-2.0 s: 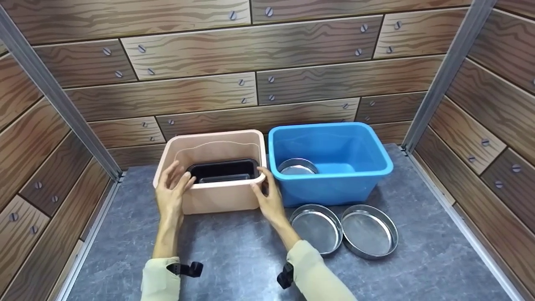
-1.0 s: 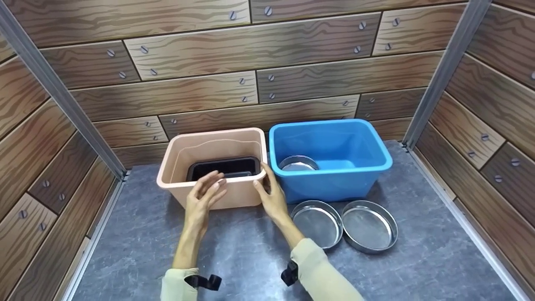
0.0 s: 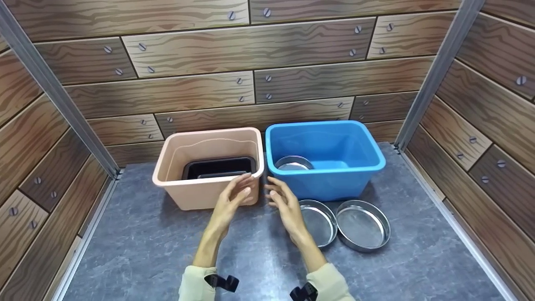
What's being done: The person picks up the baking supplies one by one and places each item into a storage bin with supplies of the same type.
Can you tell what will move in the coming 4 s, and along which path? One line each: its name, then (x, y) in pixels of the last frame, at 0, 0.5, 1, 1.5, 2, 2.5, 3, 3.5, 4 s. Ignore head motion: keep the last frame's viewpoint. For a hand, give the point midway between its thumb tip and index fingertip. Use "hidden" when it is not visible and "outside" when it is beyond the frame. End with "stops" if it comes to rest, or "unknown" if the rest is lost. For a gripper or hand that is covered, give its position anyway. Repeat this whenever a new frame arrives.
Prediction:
left hand: (258, 185) (270, 184) (278, 182) (277, 178) (280, 175) (283, 172) (285, 168) stops
right hand: (278, 188) (303, 195) (333, 200) (365, 210) (387, 216) (392, 225) (386, 229) stops

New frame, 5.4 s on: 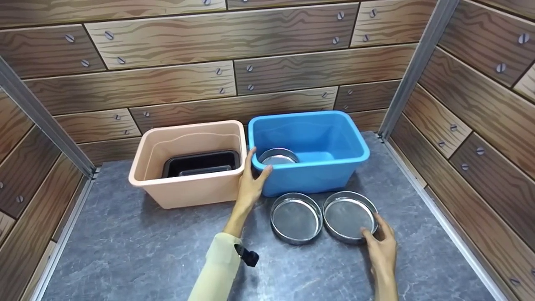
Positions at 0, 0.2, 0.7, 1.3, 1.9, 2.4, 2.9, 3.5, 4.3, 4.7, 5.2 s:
round steel sieve: (350, 217) (351, 214) (352, 211) (356, 203) (358, 191) (358, 183) (356, 170) (339, 160) (329, 145) (327, 141) (324, 142)
right hand: (375, 222) (375, 223) (376, 222) (381, 214) (386, 204) (387, 194) (385, 185) (367, 172) (354, 156) (349, 150) (346, 148)

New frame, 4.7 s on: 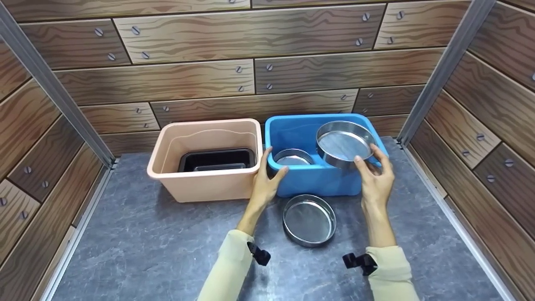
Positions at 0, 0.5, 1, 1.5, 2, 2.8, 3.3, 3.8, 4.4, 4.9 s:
round steel sieve: (345, 144) (342, 145) (343, 145) (344, 145) (335, 161) stops
right hand: (368, 155) (365, 152) (362, 148) (360, 147) (362, 150) (365, 151) (370, 159) (376, 171) (372, 186) (369, 196)

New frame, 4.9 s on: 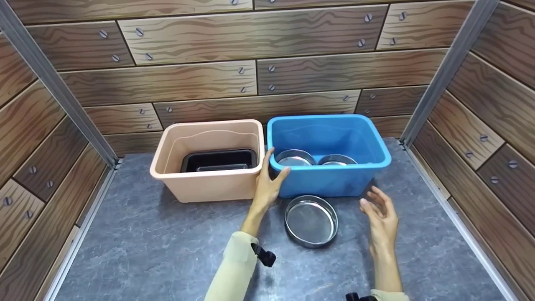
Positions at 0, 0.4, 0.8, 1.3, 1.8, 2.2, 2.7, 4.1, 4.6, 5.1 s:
round steel sieve: (311, 221) (311, 221) (311, 221) (311, 221) (311, 221) (311, 221) (310, 220) (319, 214) (321, 212) (323, 208)
right hand: (372, 197) (369, 207) (362, 213) (352, 218) (344, 221) (339, 223) (336, 224) (345, 220) (345, 220) (348, 216)

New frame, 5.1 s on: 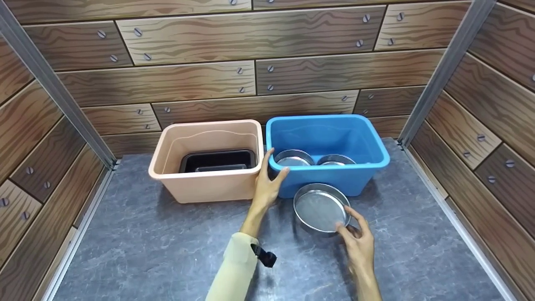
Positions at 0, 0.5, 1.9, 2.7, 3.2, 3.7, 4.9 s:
round steel sieve: (322, 208) (324, 205) (338, 172) (348, 156) (351, 147) stops
right hand: (347, 216) (350, 213) (367, 186) (375, 169) (375, 160) (371, 153) (366, 146)

